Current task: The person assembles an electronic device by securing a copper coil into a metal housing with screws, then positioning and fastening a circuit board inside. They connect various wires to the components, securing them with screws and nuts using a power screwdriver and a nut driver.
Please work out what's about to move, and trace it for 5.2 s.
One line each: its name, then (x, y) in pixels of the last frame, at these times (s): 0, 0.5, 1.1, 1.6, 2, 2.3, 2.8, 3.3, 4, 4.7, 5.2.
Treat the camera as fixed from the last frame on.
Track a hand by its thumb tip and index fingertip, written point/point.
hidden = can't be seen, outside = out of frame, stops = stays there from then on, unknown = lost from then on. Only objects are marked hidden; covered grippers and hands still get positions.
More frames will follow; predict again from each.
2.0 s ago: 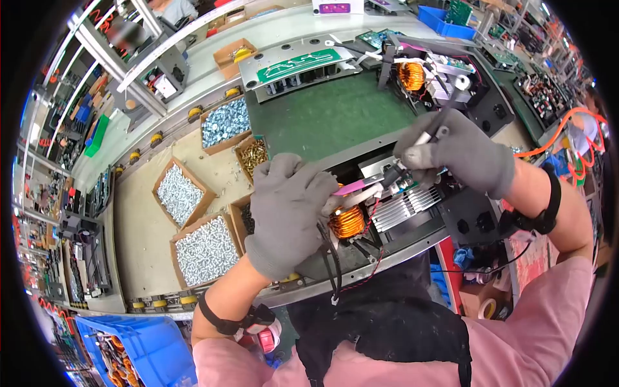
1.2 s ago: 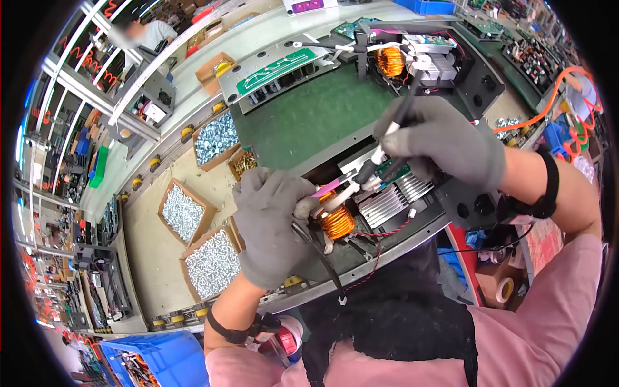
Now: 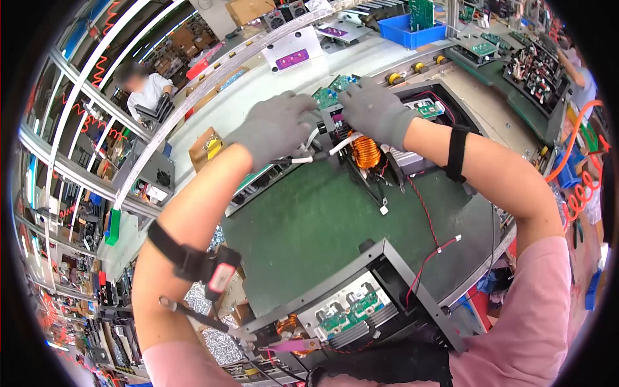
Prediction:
thick black-and-white coil cable: (305, 160) (306, 162) (320, 190) (328, 199) (315, 192) (315, 192) (369, 192) (394, 76) (380, 83) (358, 93) (358, 93)
thin black wire with white connector: (368, 186) (368, 186) (368, 186) (355, 200) (318, 180) (336, 202) stops
left hand: (306, 127)/(309, 107) (345, 148)/(331, 102) (333, 180)/(336, 191) (350, 178)/(343, 184) (300, 191)/(300, 180) (334, 135)/(349, 116) (344, 136)/(347, 125) (367, 128)/(355, 122) (305, 114)/(296, 101) (209, 247)/(208, 241) (205, 227)/(200, 218)
right hand: (358, 118)/(354, 112) (350, 115)/(345, 108) (361, 126)/(353, 114) (363, 123)/(352, 118) (372, 137)/(349, 126) (364, 168)/(338, 152) (365, 185)/(359, 175) (377, 71)/(384, 77) (392, 159)/(389, 155) (535, 231)/(527, 233) (543, 244)/(553, 234)

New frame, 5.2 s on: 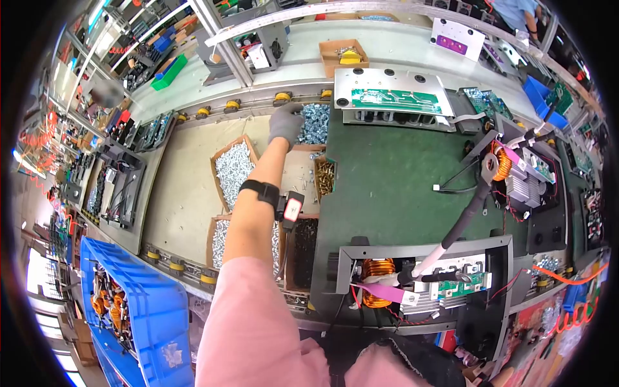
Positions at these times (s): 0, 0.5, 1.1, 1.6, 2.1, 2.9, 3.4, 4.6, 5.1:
red pneumatic screwdriver: hidden hidden hidden outside outside outside (471, 386) (529, 386) hidden
small bunch of silver screws: hidden (293, 116) (303, 298) (407, 344) (406, 327) hidden hidden hidden hidden
left hand: (301, 118)/(300, 107) (291, 119)/(290, 103) (305, 317)/(319, 277) (407, 336)/(415, 337) (412, 318)/(421, 321) (394, 293)/(397, 287) (398, 285)/(407, 263) (410, 282)/(408, 241) unknown

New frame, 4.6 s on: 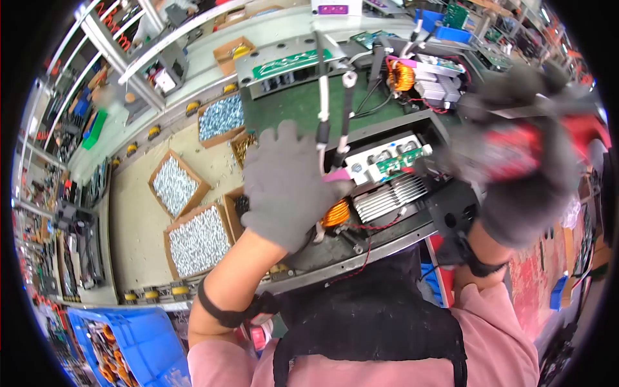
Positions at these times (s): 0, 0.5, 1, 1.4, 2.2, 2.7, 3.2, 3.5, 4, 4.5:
red pneumatic screwdriver: (513, 150) (570, 107) (528, 61) (517, 58) (482, 49) (499, 74) (509, 81) (513, 81) (513, 83) (504, 81)
left hand: (334, 184)/(309, 144) outside/(463, 1) (456, 44)/(453, 60) (441, 51)/(448, 58) (421, 64)/(420, 61) (412, 102)/(412, 98) (404, 115)/(404, 106) (407, 112)/(404, 111) (407, 106)/(415, 103) (418, 108)/(435, 97)

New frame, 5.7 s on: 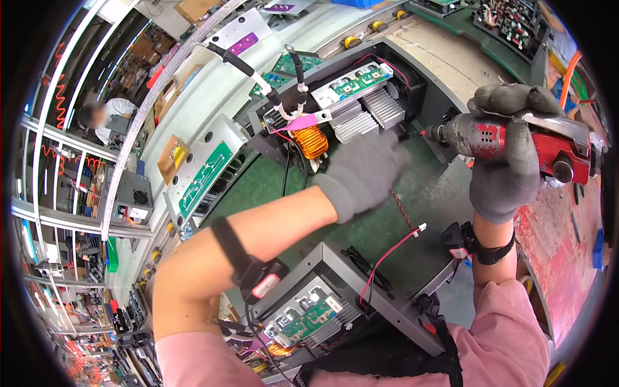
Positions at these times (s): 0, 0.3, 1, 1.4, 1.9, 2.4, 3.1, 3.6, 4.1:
red pneumatic screwdriver: (513, 140) (510, 137) (495, 121) (374, 63) (315, 37) (282, 52) (287, 53) hidden hidden
left hand: (387, 169)/(395, 160) (327, 113)/(321, 107) (321, 119)/(310, 113) (309, 131)/(308, 111) (308, 115)/(300, 104) (310, 107)/(296, 95) (283, 112)/(273, 100) unknown
right hand: (518, 136)/(528, 86) (515, 127)/(523, 81) (480, 101)/(488, 49) (332, 70)/(337, 24) (270, 54)/(272, 24) (247, 24)/(259, 17) (253, 23)/(266, 22) unknown

